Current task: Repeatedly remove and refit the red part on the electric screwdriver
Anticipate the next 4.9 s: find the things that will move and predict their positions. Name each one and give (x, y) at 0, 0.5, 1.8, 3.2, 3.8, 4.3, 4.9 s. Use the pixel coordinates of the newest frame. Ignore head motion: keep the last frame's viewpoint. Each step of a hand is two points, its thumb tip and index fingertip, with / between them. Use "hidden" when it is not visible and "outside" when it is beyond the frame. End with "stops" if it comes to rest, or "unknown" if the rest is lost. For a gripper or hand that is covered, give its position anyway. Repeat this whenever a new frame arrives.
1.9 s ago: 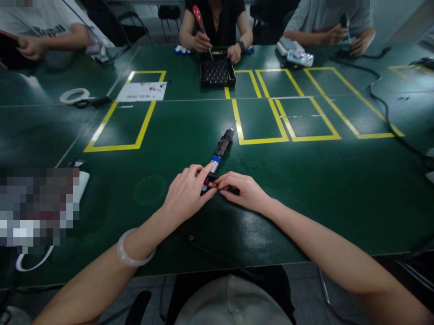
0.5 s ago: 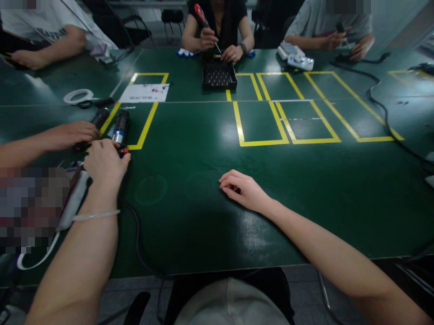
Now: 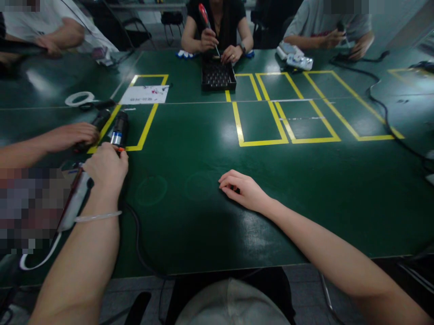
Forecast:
black electric screwdriver with blue label: (117, 135) (117, 135) (117, 135) (129, 137) (199, 148) (220, 158) (220, 158)
small red switch part: (120, 150) (118, 148) (219, 189) (219, 187) (223, 181) (222, 183) (219, 183)
left hand: (129, 151)/(115, 152) (124, 150)/(113, 149) (217, 192)/(219, 185) (143, 160)/(125, 147) (201, 180)/(195, 156) (216, 194)/(217, 166) (219, 190)/(216, 166)
right hand: (224, 190)/(222, 193) (224, 190)/(222, 193) (219, 189)/(221, 188) (223, 190)/(220, 186) (226, 185)/(225, 181) (225, 187)/(226, 187) (224, 185)/(222, 187)

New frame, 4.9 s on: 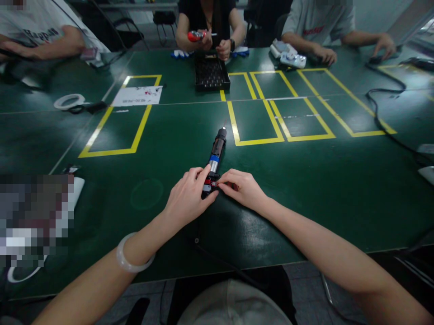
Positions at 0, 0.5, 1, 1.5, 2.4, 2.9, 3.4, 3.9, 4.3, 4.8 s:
black electric screwdriver with blue label: (215, 159) (210, 156) (146, 138) (113, 136) (114, 136) (114, 136) (114, 136) (114, 136) (112, 138) (127, 139)
small red switch part: (215, 184) (208, 181) (147, 158) (118, 155) (196, 168) (210, 180) (216, 190) (216, 188) stops
left hand: (215, 191)/(212, 166) (210, 183)/(206, 159) (153, 157)/(140, 143) (127, 156)/(108, 149) (197, 174)/(197, 166) (207, 185)/(210, 178) (213, 194)/(216, 192) (144, 154)/(133, 141) (129, 159)/(106, 150) (144, 163)/(125, 152)

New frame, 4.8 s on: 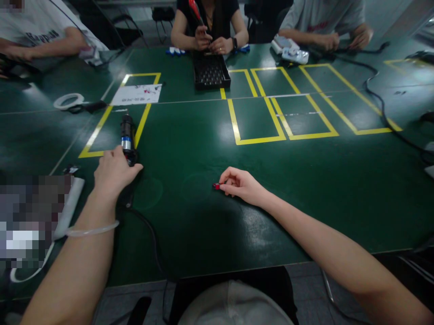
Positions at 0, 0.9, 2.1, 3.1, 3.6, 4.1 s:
black electric screwdriver with blue label: (126, 139) (215, 159) (217, 159) (116, 136) stops
small red switch part: (217, 186) (220, 183) (217, 183) (121, 153) (115, 151) (194, 168)
left hand: (143, 163)/(124, 152) (214, 196)/(213, 168) (218, 186)/(214, 161) (130, 153)/(114, 146) (128, 152)/(116, 153) (195, 171)/(199, 162)
right hand: (219, 188)/(222, 185) (225, 187)/(226, 187) (228, 188)/(219, 182) (225, 186)/(218, 185) stops

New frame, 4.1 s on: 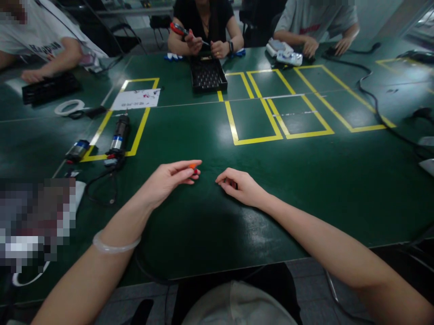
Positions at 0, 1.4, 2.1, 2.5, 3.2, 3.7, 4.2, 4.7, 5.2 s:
black electric screwdriver with blue label: (118, 138) (118, 138) (116, 139) (116, 140) (193, 149) (215, 157) (216, 157) (202, 152) (137, 139)
small red switch part: (193, 168) (216, 188) (216, 186) (215, 185) (217, 181) (215, 183) (216, 183) (202, 179) (140, 158)
left hand: (194, 171)/(198, 163) (214, 192)/(215, 188) (135, 156)/(114, 151) (133, 159)/(115, 150) (199, 182)/(194, 156) (214, 193)/(215, 166) (218, 187)/(214, 164) (203, 181)/(200, 159) (149, 159)/(134, 145)

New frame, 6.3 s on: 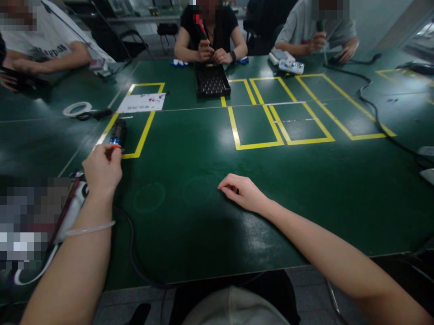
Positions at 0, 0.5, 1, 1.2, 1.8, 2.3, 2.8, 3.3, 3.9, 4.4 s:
black electric screwdriver with blue label: (116, 141) (116, 141) (116, 141) (116, 141) (116, 141) (115, 141) (139, 145) (197, 154) (217, 162) (218, 161)
small red switch part: (115, 147) (216, 187) (218, 190) (216, 191) (216, 190) (217, 190) (216, 189) (219, 183) stops
left hand: (123, 151)/(119, 148) (212, 190)/(214, 183) (214, 193)/(216, 187) (213, 194)/(217, 187) (139, 158)/(121, 145) (127, 161)/(108, 155) (154, 167)/(138, 156) (203, 185)/(196, 162) (217, 196)/(216, 171) (219, 194)/(217, 171)
right hand: (224, 190)/(219, 192) (223, 188)/(219, 189) (218, 190)/(219, 189) (219, 194)/(218, 188) (220, 195)/(218, 188) (220, 194)/(219, 188) (220, 194)/(218, 188) (223, 187)/(222, 183) (224, 188)/(222, 188) (226, 185)/(223, 187)

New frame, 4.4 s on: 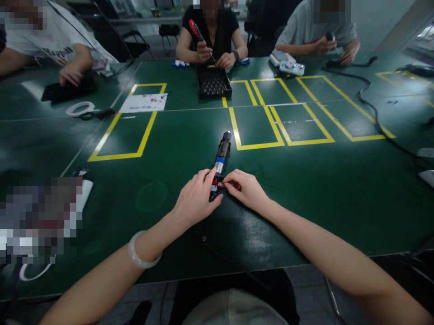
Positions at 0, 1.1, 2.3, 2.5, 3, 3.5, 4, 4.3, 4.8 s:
black electric screwdriver with blue label: (220, 161) (157, 143) (120, 137) (120, 137) (120, 137) (120, 137) (119, 140) (139, 142) (195, 149)
small red switch part: (221, 185) (158, 159) (179, 162) (206, 177) (216, 190) (218, 186) (218, 186) (219, 185) (221, 182)
left hand: (220, 193)/(219, 170) (164, 159)/(152, 147) (179, 161)/(182, 157) (207, 181)/(208, 172) (217, 193)/(215, 191) (154, 155)/(140, 140) (134, 161)/(116, 154) (153, 164)/(138, 155) (198, 179)/(192, 156)
right hand: (227, 185)/(224, 187) (227, 186)/(224, 188) (225, 186)/(222, 188) (224, 187)/(220, 186) (218, 191)/(219, 188) (221, 190)/(218, 183) (222, 188)/(219, 184) (223, 187)/(220, 184) (225, 185)/(225, 184)

